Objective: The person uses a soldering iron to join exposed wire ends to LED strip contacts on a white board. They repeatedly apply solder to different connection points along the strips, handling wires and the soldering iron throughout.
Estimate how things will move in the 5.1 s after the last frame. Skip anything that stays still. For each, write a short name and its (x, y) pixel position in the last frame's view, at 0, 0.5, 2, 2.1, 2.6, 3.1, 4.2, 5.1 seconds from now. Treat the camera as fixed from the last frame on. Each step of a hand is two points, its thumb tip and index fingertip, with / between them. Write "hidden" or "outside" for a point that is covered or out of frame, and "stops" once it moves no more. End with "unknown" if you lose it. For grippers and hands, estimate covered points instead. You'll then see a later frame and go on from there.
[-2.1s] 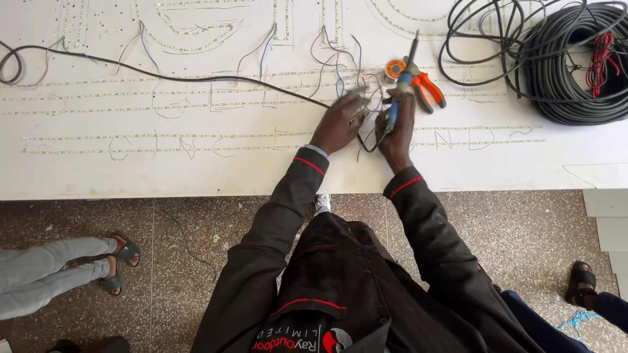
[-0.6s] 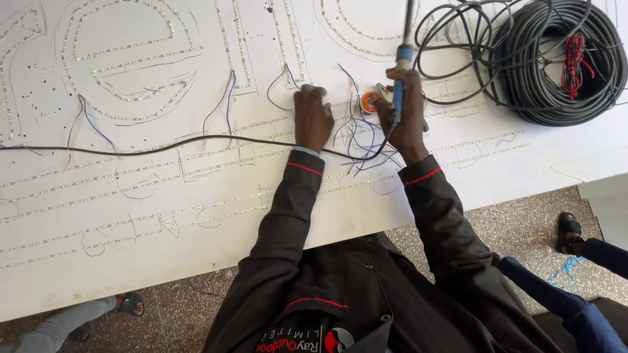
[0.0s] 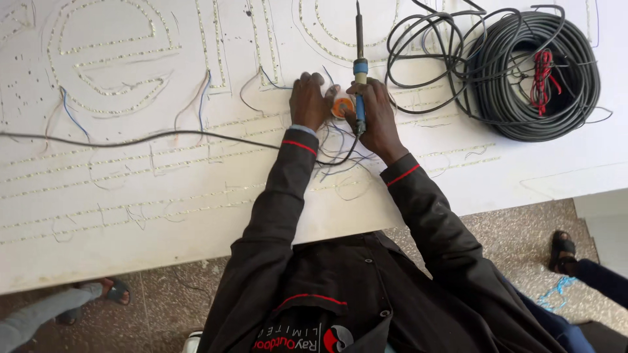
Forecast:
blue-handled soldering iron: (360, 72) (393, 66) (348, 46) (350, 44) (345, 45) (343, 43) (455, 1) (399, 68)
coil of black cable: (534, 76) (534, 76) (530, 76) (531, 77) (543, 93) (552, 102) stops
left hand: (333, 84)/(322, 81) (325, 89)/(327, 83) (340, 70)/(341, 48) (341, 69)/(342, 48) (338, 74)/(333, 49) (346, 66)/(333, 50) (327, 88)/(326, 75) (351, 116)/(350, 93)
right hand: (344, 106)/(351, 91) (375, 104)/(378, 89) (467, 83)/(493, 31) (465, 88)/(504, 37) (501, 129)/(500, 79) (506, 141)/(512, 88) (399, 33)/(421, 14) (369, 113)/(382, 103)

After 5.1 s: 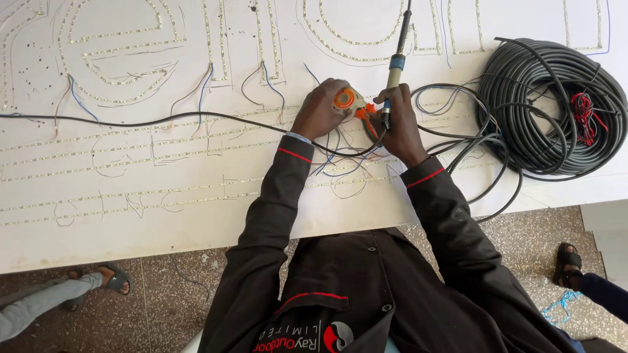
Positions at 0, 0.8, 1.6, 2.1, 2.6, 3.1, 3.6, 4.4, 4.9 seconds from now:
blue-handled soldering iron: (396, 67) (429, 31) (443, 37) (384, 65) (381, 50) (455, 30) (445, 21) (402, 59) (403, 70)
solder spool with orange label: (343, 99) (376, 66) (391, 55) (352, 95) (288, 68) (314, 91) stops
left hand: (349, 114)/(349, 91) (368, 88)/(368, 65) (326, 77)/(339, 81) (310, 49)/(319, 49) (285, 12)/(293, 1) (293, 31)/(293, 33) (309, 36)/(307, 44) (319, 48)/(311, 57) (317, 46)/(315, 53)
right hand: (365, 111)/(379, 101) (375, 85)/(394, 75) (372, 71)/(397, 73) (343, 104)/(357, 97) (350, 91)/(361, 85) (466, 57)/(490, 22) (493, 42)/(462, 16) (420, 69)/(416, 66) (440, 76)/(420, 72)

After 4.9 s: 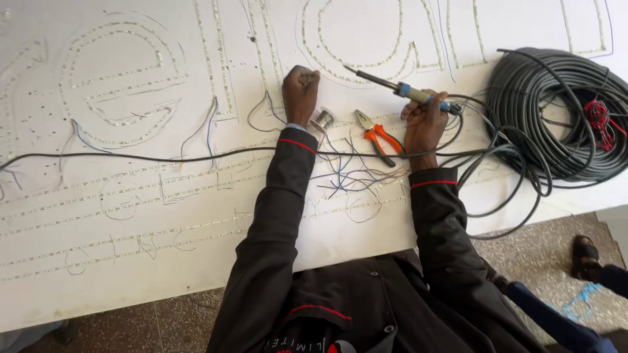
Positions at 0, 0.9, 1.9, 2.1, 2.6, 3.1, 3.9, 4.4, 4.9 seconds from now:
blue-handled soldering iron: (407, 91) (385, 65) (377, 84) stops
left hand: (318, 74)/(316, 81) (314, 75)/(312, 81) (321, 86)/(316, 88) stops
right hand: (446, 96)/(424, 91) (395, 70)/(401, 64) (384, 90)/(385, 84) stops

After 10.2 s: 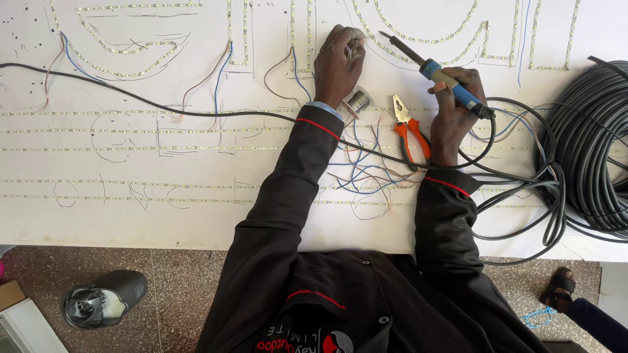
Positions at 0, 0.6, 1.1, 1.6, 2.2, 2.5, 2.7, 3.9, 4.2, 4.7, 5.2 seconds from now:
blue-handled soldering iron: (434, 73) (447, 67) (459, 71) (462, 70) (460, 69) (483, 57) (546, 22) (464, 24) stops
solder spool with orange label: (357, 100) (360, 99) (266, 22) (259, 41) stops
short blue wire: hidden hidden (323, 107) (323, 107) (330, 82) (335, 21) (367, 32) (363, 66) (367, 64) (359, 71) (363, 61)
left hand: (358, 45)/(361, 41) (372, 121)/(369, 84) (281, 37)/(269, 33) (289, 80)/(292, 71) (321, 82)/(327, 81) (350, 19)/(353, 9) (364, 28)/(365, 16) (373, 58)/(371, 52) (374, 55)/(371, 54) (368, 62)/(365, 64) (371, 51)/(369, 58)
right hand: (441, 82)/(443, 75) (456, 81)/(455, 67) (467, 87)/(467, 72) (476, 83)/(475, 71) (475, 83)/(472, 71) (503, 75)/(503, 58) (569, 49)/(570, 24) (481, 30)/(477, 25) stops

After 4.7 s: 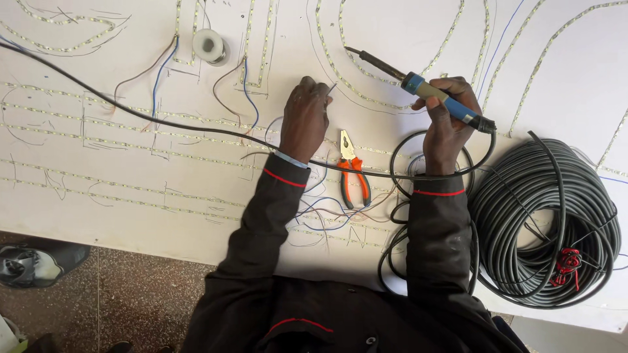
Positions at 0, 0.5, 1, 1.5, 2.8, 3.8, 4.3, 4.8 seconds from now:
blue-handled soldering iron: (417, 85) (415, 90) (404, 91) (400, 90) (400, 90) (408, 88) (409, 89) (416, 91)
left hand: (326, 94)/(324, 96) (329, 86)/(325, 93) (336, 84)/(332, 89) (332, 87)/(329, 90) (335, 87)/(329, 89) (334, 87)/(328, 90) (333, 86)/(328, 88) (319, 112)/(317, 107)
right hand: (431, 98)/(432, 89) (431, 102)/(431, 93) (419, 102)/(421, 92) (414, 98)/(416, 89) (412, 99)/(415, 89) (423, 99)/(424, 89) (424, 100)/(425, 87) (430, 101)/(430, 89)

